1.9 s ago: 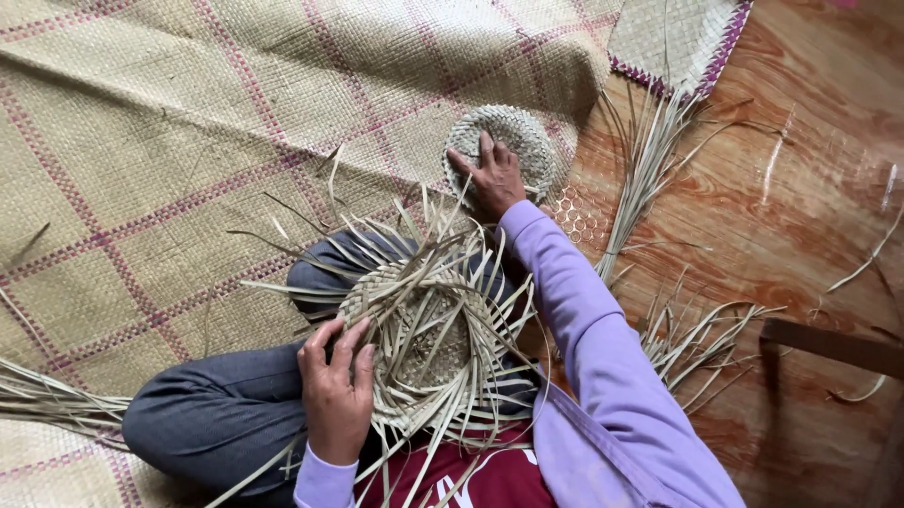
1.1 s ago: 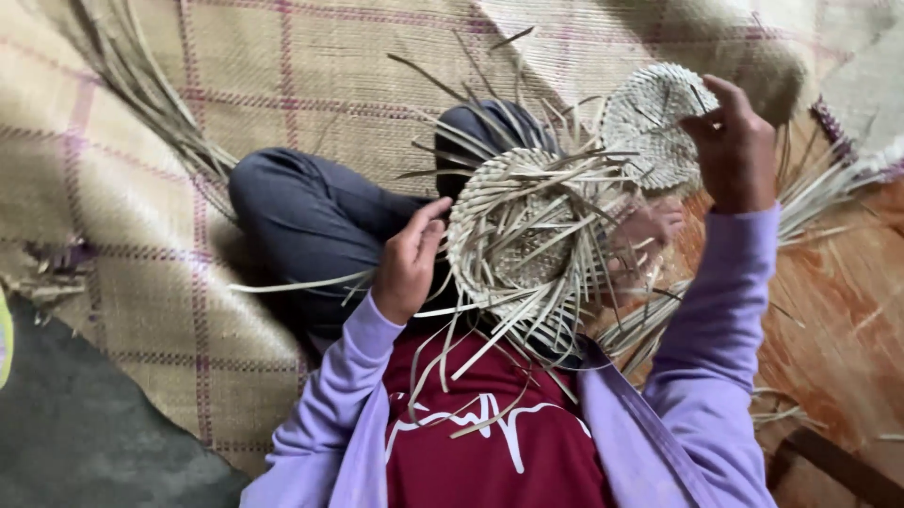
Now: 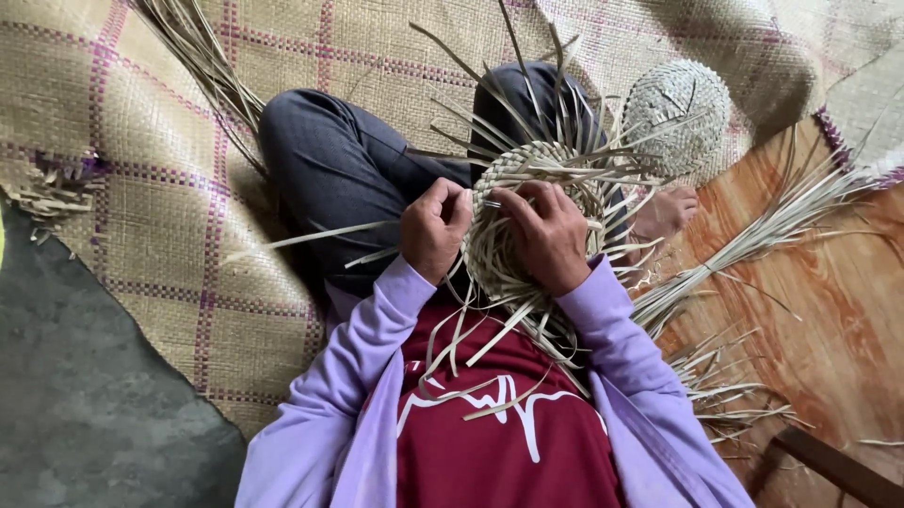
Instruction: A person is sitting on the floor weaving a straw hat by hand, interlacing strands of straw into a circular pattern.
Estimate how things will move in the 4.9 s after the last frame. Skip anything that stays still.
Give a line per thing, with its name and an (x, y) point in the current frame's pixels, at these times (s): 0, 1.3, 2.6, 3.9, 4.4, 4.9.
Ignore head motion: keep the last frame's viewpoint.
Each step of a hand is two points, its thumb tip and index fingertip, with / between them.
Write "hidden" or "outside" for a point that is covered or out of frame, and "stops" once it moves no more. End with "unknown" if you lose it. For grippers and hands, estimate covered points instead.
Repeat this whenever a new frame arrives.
left hand: (467, 191)/(466, 205) (470, 226)/(461, 207) (480, 214)/(478, 199) (449, 214)/(466, 209) (463, 193)/(465, 192) (381, 144)/(384, 140)
right hand: (507, 204)/(496, 190) (521, 203)/(508, 195) (515, 182)/(508, 190) (511, 191)/(503, 186) stops

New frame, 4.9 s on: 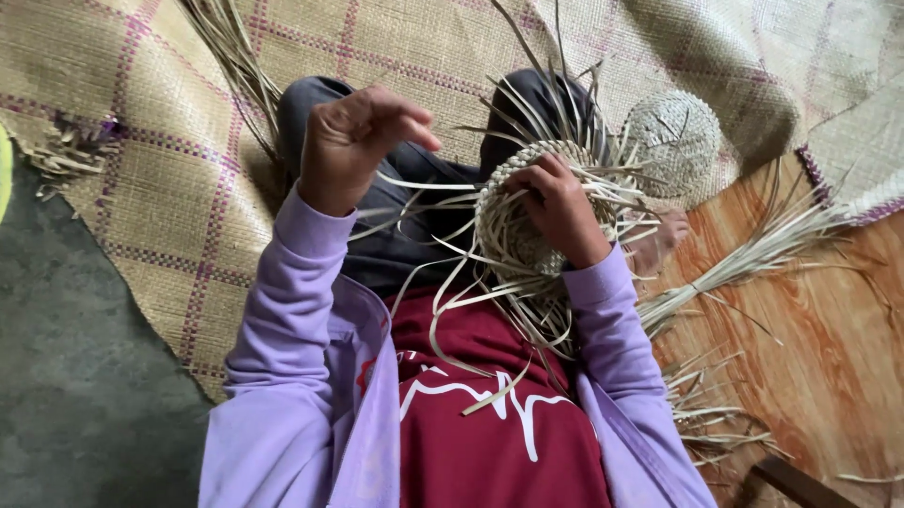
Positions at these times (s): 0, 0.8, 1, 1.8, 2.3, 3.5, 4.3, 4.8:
unfinished woven straw hat with loose strands: (542, 214) (544, 211) (547, 213) (542, 218) (543, 218) (545, 225) (542, 232) (542, 238)
left hand: (415, 126)/(420, 122) (476, 208)/(477, 200) (487, 215)/(489, 197) (478, 197)/(476, 196) (478, 197)/(478, 191) (489, 211)/(491, 208) (484, 211)/(483, 207) (478, 216)/(478, 209)
right hand: (517, 192)/(513, 182) (517, 186)/(516, 181) (520, 193)/(512, 184) (517, 195)/(513, 190) (517, 196)/(514, 190) (516, 210)/(512, 204) (621, 196)/(588, 191) (626, 212)/(601, 203)

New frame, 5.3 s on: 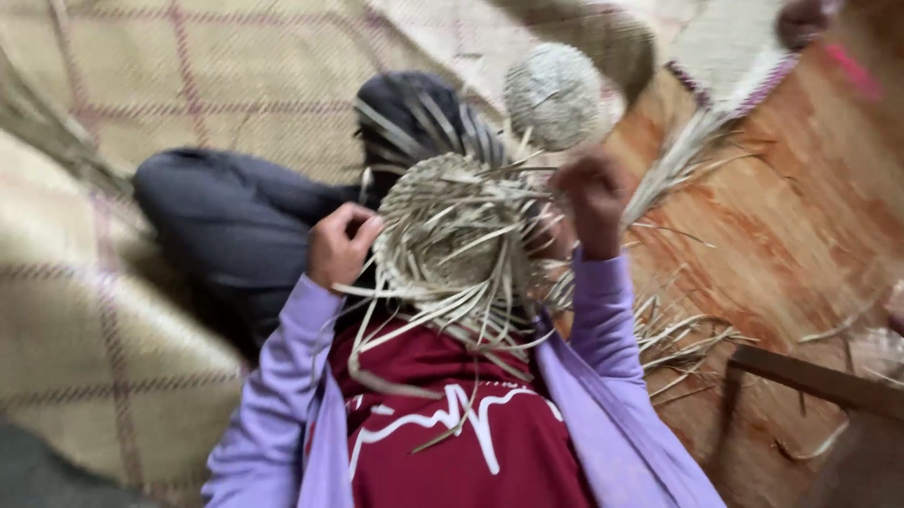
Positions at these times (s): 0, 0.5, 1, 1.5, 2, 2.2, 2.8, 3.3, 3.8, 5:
left hand: (379, 224)/(376, 222) (393, 245)/(386, 223) (387, 244)/(382, 218) (386, 243)/(381, 216) (390, 243)/(385, 218) (394, 245)/(392, 219) (398, 242)/(394, 207) (371, 221)/(372, 226) (305, 216)/(298, 206) (371, 234)/(367, 239)
right hand: (561, 172)/(560, 174) (417, 222)/(407, 223) (419, 217)/(410, 221) (421, 209)/(412, 213) (413, 203)/(403, 213) (411, 207)/(401, 216) (409, 211)/(409, 211) (410, 207)/(408, 207) (405, 204)/(406, 202) (402, 212)/(405, 208)

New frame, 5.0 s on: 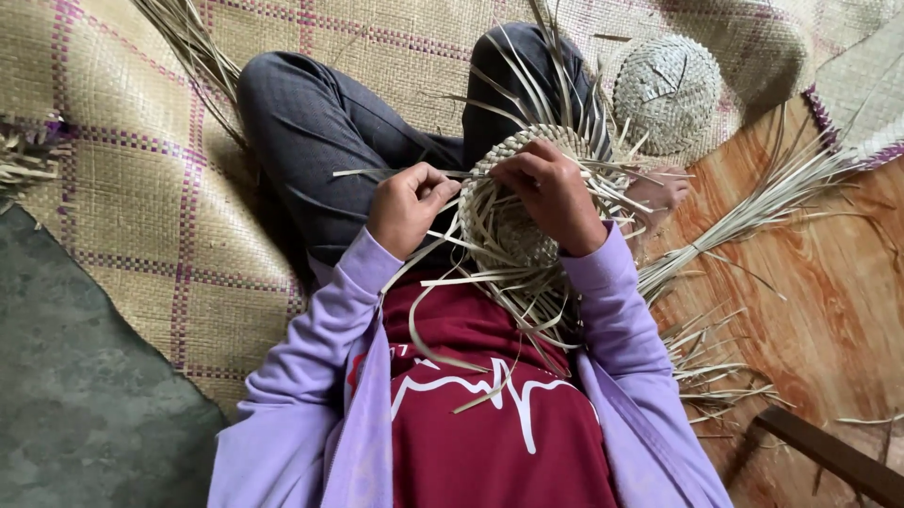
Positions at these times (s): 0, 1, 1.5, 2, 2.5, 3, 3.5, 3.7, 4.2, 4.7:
left hand: (458, 187)/(452, 191) (449, 187)/(454, 180) (456, 183)/(462, 174) (462, 183)/(463, 172) (467, 192)/(469, 183) (456, 195)/(465, 181) (457, 189)/(451, 188) (457, 187)/(448, 188) (462, 180)/(461, 160) (470, 156)/(470, 144)
right hand: (496, 172)/(501, 169) (495, 175)/(498, 172) (494, 176)/(497, 173) (497, 180)/(497, 179) (495, 184)/(498, 188) (500, 185)/(500, 183) (497, 178)/(500, 175) (497, 179)/(500, 175) (498, 180)/(500, 176) (497, 185)/(498, 184)

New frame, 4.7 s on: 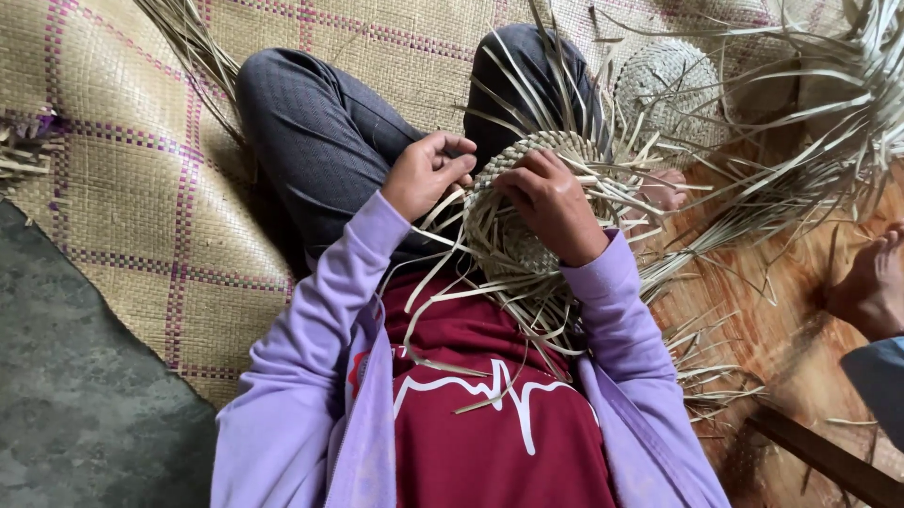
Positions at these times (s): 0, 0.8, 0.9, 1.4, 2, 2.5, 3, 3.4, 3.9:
left hand: (473, 154)/(473, 142) (473, 196)/(479, 188) (470, 196)/(477, 187) (469, 189)/(475, 184) (472, 191)/(472, 168) (436, 185)/(447, 185) (448, 207)/(455, 195) (479, 206)/(463, 172) (481, 184)/(470, 178)
right hand: (500, 184)/(502, 183) (523, 186)/(499, 179) (544, 181)/(515, 178) (667, 166)/(648, 160) (503, 186)/(496, 175) (502, 186)/(501, 180) (499, 183)/(500, 178) (506, 181)/(507, 174) (510, 181)/(516, 170)

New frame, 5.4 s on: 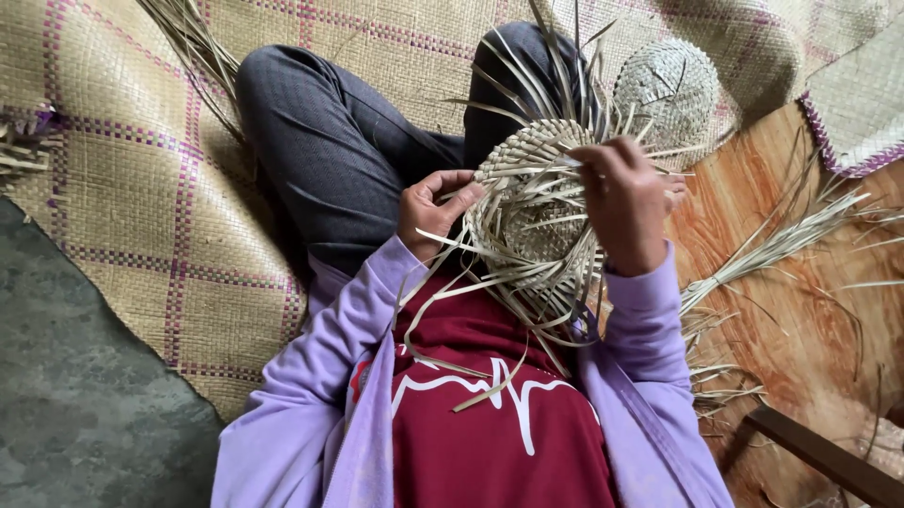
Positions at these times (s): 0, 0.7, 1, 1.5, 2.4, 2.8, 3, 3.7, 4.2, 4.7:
unfinished woven straw hat with loose strands: (538, 200) (539, 197) (542, 198) (542, 198) (542, 199) (538, 197) (526, 201) (551, 220) (546, 200) (665, 134)
left hand: (485, 188)/(475, 176) (474, 179)/(481, 177) (481, 187)/(483, 179) (488, 193)/(482, 172) (488, 192)/(482, 176) (464, 188)/(455, 178) (449, 184)/(442, 179) (487, 186)/(482, 190) (475, 178)/(473, 176) (745, 119)/(757, 106)
right hand: (581, 163)/(574, 156) (515, 170)/(524, 161) (515, 168)/(522, 163) (520, 173)/(523, 164) (528, 175)/(526, 167) (503, 185)/(514, 179) (496, 183)/(510, 178) (660, 158)/(650, 167) (598, 133)/(659, 99) (601, 149)/(631, 138)

